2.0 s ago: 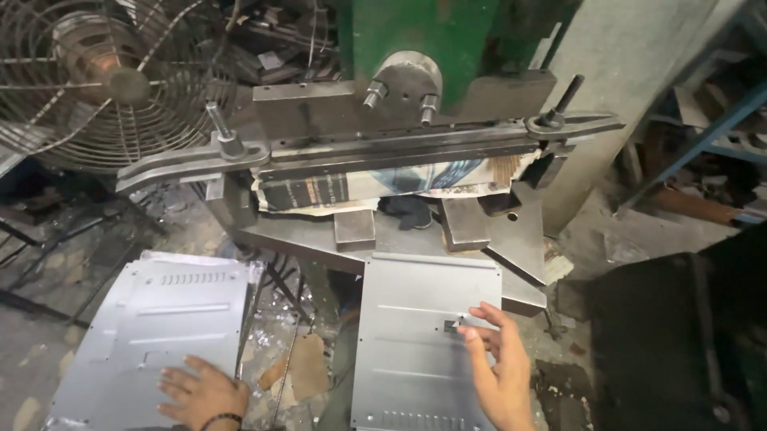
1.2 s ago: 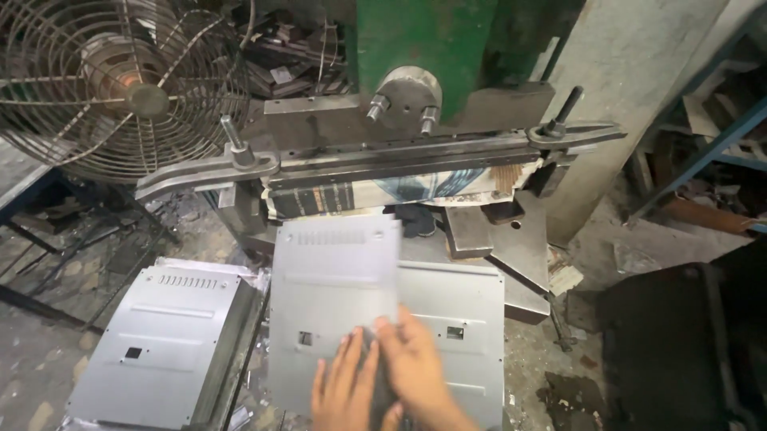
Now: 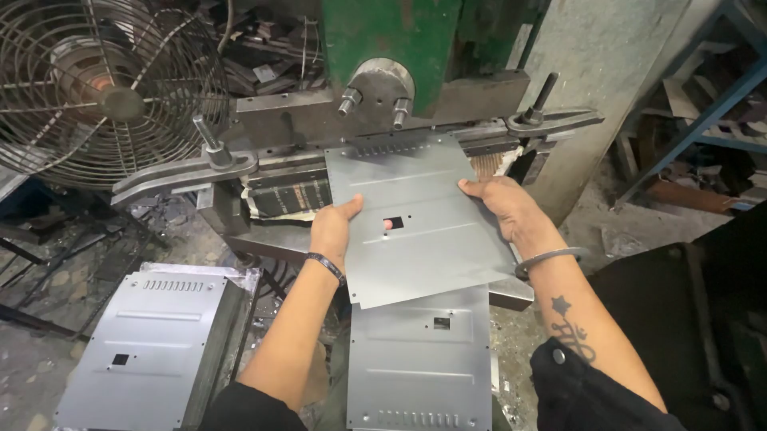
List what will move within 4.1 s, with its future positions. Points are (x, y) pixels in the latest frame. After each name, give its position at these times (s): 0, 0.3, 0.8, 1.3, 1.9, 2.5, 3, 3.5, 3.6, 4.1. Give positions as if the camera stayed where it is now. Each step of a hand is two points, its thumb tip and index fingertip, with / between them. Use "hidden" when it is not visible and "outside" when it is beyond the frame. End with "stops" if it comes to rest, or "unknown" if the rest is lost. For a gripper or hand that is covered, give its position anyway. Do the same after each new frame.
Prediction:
grey vented metal panel: (419, 219) (416, 224) (415, 223) (395, 268) (345, 336) (413, 214) (412, 214) (413, 217) (411, 215) (413, 292)
left hand: (360, 196)/(375, 206) (360, 204)/(369, 210) (360, 206)/(365, 204) (338, 213)/(330, 239) (414, 312)/(396, 280) (356, 195)/(362, 205) (354, 193)/(360, 200) (353, 192)/(360, 200) (349, 196)/(357, 200) (357, 271)/(354, 270)
right hand: (461, 182)/(458, 192) (462, 187)/(458, 194) (460, 191)/(457, 198) (505, 245)/(471, 264) (394, 330)/(382, 311) (480, 222)/(465, 224) (476, 219)/(463, 222) (476, 219)/(463, 222) (475, 221)/(461, 224) (472, 321)/(461, 309)

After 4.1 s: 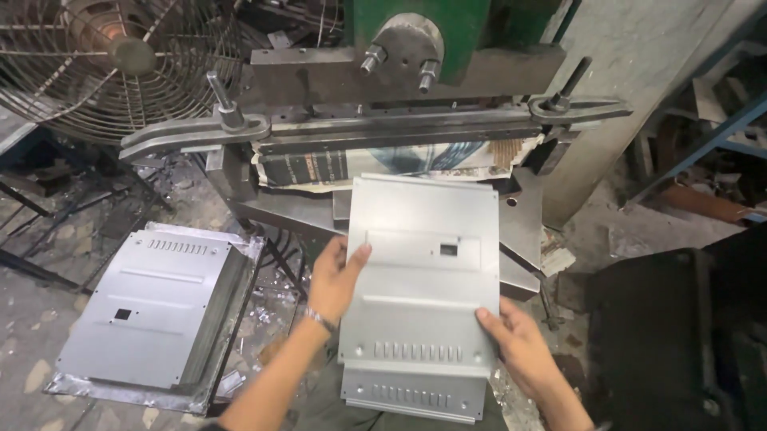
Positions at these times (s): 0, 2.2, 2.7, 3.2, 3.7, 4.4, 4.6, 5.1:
grey vented metal panel: (422, 273) (418, 323) stops
grey vented metal panel: (146, 305) (148, 315) (155, 293) (164, 262) (424, 204) (431, 193) (430, 193) (427, 199)
left hand: (366, 247)/(362, 246) (190, 351)/(150, 344) unknown
right hand: (480, 306)/(468, 293) (355, 409)/(367, 420) (387, 357)/(391, 387) (388, 300)/(367, 317) (481, 181)/(468, 189) (485, 169)/(478, 178) (483, 169)/(476, 181) (479, 176)/(476, 186)

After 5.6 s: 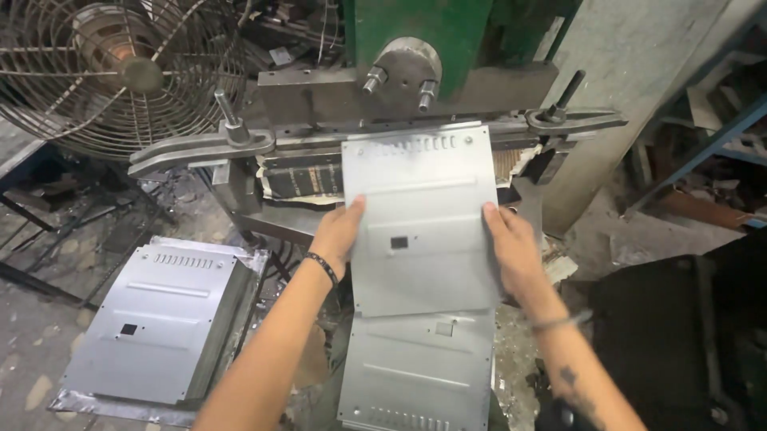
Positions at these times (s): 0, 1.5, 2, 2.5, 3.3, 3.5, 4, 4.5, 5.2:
grey vented metal panel: (422, 221) (426, 211) (426, 213) (425, 209) (422, 205) (426, 220) (419, 337) stops
left hand: (357, 196)/(366, 203) (361, 181)/(362, 204) (361, 180)/(362, 202) (360, 176)/(362, 198) (355, 187)/(363, 196) (357, 207)/(358, 219) (374, 326)/(351, 306) (378, 311)/(357, 294) (380, 313)/(363, 295)
right hand: (491, 207)/(474, 211) (499, 211)/(482, 218) (482, 181)/(476, 187) (482, 180)/(477, 186) (483, 187)/(477, 193) (495, 213)/(486, 218) (460, 341)/(517, 311) (474, 324)/(486, 310) (482, 332)/(493, 318)

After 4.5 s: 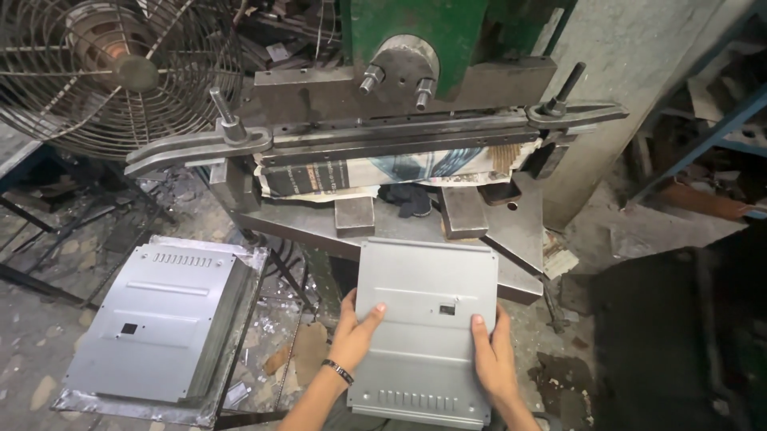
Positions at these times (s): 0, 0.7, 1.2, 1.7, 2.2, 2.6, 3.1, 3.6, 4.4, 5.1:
grey vented metal panel: (152, 320) (152, 320) (152, 320) (152, 320) (152, 320) (152, 320) (152, 320) (157, 321) hidden (413, 195)
left hand: (381, 305)/(360, 288) (383, 307)/(366, 289) (382, 307)/(377, 297) (380, 305)/(384, 311) (379, 315)/(380, 311) (378, 304)/(382, 310) (367, 298)/(370, 301) (212, 360)/(169, 355) unknown
right hand: (478, 316)/(489, 302) (486, 324)/(496, 310) (490, 320)/(484, 321) (485, 320)/(470, 324) (482, 332)/(475, 333) (485, 324)/(472, 329) (482, 320)/(465, 323) (484, 323)/(468, 326) (477, 298)/(461, 299) (474, 180)/(464, 189)

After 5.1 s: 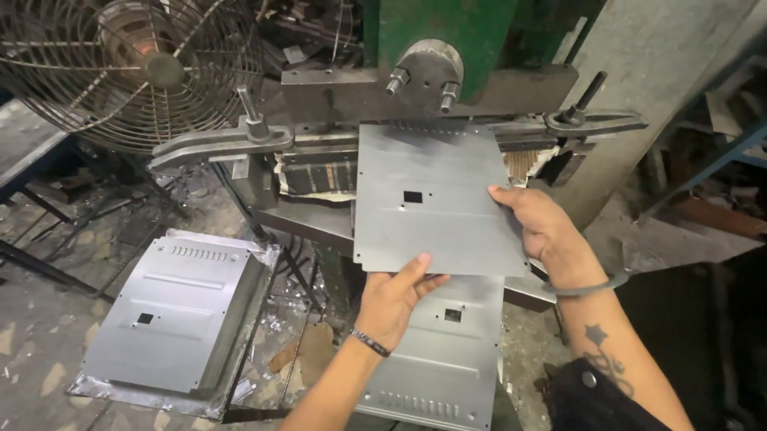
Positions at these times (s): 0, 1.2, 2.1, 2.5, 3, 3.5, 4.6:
grey vented metal panel: (435, 200) (450, 202) (406, 256) (359, 295) (440, 203) (439, 207) (437, 199)
left hand: (417, 255)/(425, 243) (383, 175)/(380, 198) (366, 175)/(360, 209) (455, 262)/(412, 268) (383, 180)/(365, 188) (382, 177)/(379, 192) (379, 180)/(374, 174)
right hand: (489, 187)/(478, 196) (501, 185)/(495, 195) (544, 233)/(503, 248) (415, 300)/(411, 290) (495, 210)/(481, 217) (497, 206)/(484, 218) (504, 202)/(501, 210)

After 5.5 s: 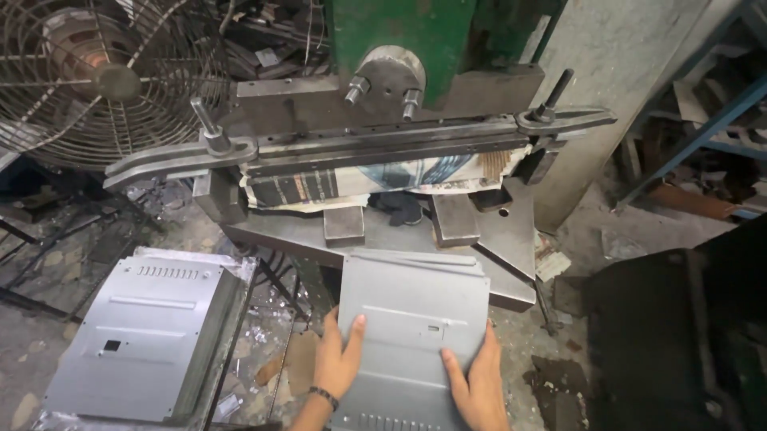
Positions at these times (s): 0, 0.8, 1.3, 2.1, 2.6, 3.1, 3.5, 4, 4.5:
grey vented metal panel: (135, 336) (139, 322) (149, 324) (138, 327) (142, 328) (154, 333) (135, 314) (148, 333) (79, 364)
left hand: (361, 315)/(335, 301) (169, 318)/(129, 326) (114, 365)/(68, 377) (215, 356)/(183, 329) (164, 367)/(116, 372) (103, 399)/(115, 406) outside (175, 385)/(134, 391) (70, 430)/outside
right hand: (447, 348)/(490, 318) (513, 306)/(529, 289) (506, 296)/(513, 281) (448, 296)/(446, 284) (440, 311)/(434, 300) (444, 311)/(438, 300) (449, 317)/(442, 311) (448, 313)/(437, 313) (423, 316)/(413, 316)

